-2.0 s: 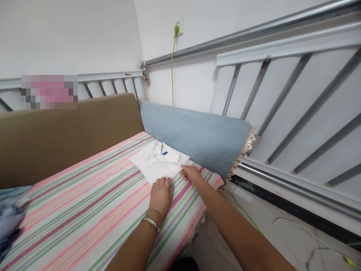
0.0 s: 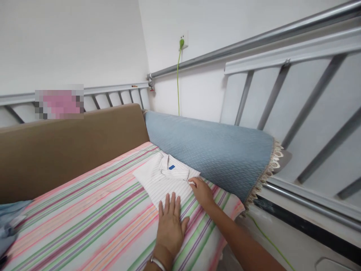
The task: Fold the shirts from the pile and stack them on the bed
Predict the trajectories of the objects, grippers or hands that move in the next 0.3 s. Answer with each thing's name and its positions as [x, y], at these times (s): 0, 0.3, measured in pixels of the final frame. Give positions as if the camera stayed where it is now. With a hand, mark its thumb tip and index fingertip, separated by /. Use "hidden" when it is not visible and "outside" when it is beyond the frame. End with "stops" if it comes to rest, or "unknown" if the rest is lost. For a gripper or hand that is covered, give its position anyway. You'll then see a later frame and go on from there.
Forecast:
right hand: [192, 183]/[189, 182] [185, 180]/[182, 175]

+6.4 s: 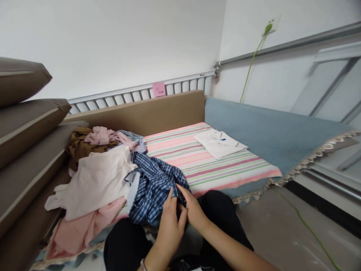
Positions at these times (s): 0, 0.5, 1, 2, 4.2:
blue plaid shirt: [157, 187] [162, 192] [161, 188] [156, 183] hidden
left hand: [184, 210]/[180, 194] [162, 184]/[169, 176] [148, 170]/[147, 172] [161, 138]/[157, 146] unknown
right hand: [180, 201]/[175, 184] [182, 190]/[175, 185] [184, 173]/[181, 170] [169, 201]/[177, 187] unknown

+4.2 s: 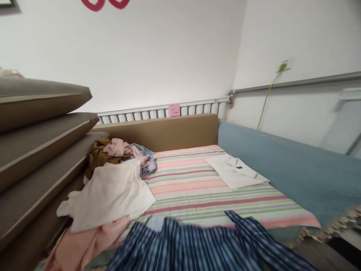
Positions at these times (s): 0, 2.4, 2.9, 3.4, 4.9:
blue plaid shirt: hidden [173, 208] [179, 218] [179, 208] [179, 193]

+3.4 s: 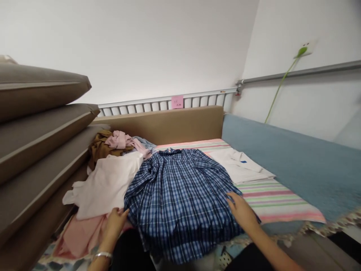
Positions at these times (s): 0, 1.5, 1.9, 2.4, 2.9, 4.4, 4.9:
blue plaid shirt: [180, 199] [180, 185] [175, 183] [178, 182] stops
right hand: [230, 199]/[227, 194] [208, 194]/[205, 187] [209, 194]/[205, 187] [210, 192]/[205, 185] [214, 185]/[209, 181] [187, 154]/[186, 152] [187, 154]/[186, 152]

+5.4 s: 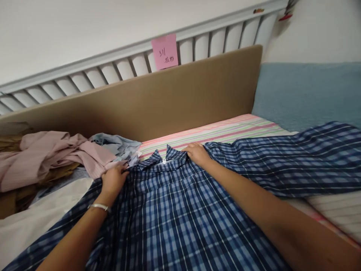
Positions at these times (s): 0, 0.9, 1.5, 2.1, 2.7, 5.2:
blue plaid shirt: [180, 218] [176, 218] [179, 221] [187, 224] [187, 224] outside
left hand: [127, 171]/[125, 169] [124, 172]/[122, 171] [151, 191]/[149, 181] [147, 167]/[142, 166] [165, 168]/[163, 159] unknown
right hand: [187, 150]/[181, 150] [183, 147]/[185, 146] [161, 152]/[161, 151] [180, 156]/[183, 148] [180, 156]/[184, 147] unknown

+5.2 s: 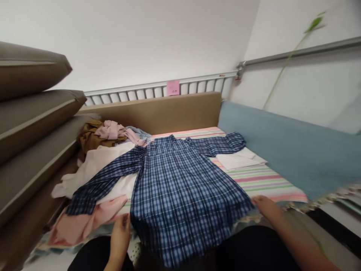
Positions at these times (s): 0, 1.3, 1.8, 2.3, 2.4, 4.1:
blue plaid shirt: [178, 192] [175, 179] [176, 180] [185, 166] [186, 158] [169, 174]
left hand: [130, 218]/[130, 216] [152, 187]/[151, 178] [151, 193]/[157, 189] unknown
right hand: [252, 193]/[246, 193] [213, 181]/[211, 173] [236, 183]/[238, 180] [229, 188]/[230, 184] [228, 185]/[228, 182] [200, 198]/[192, 185]

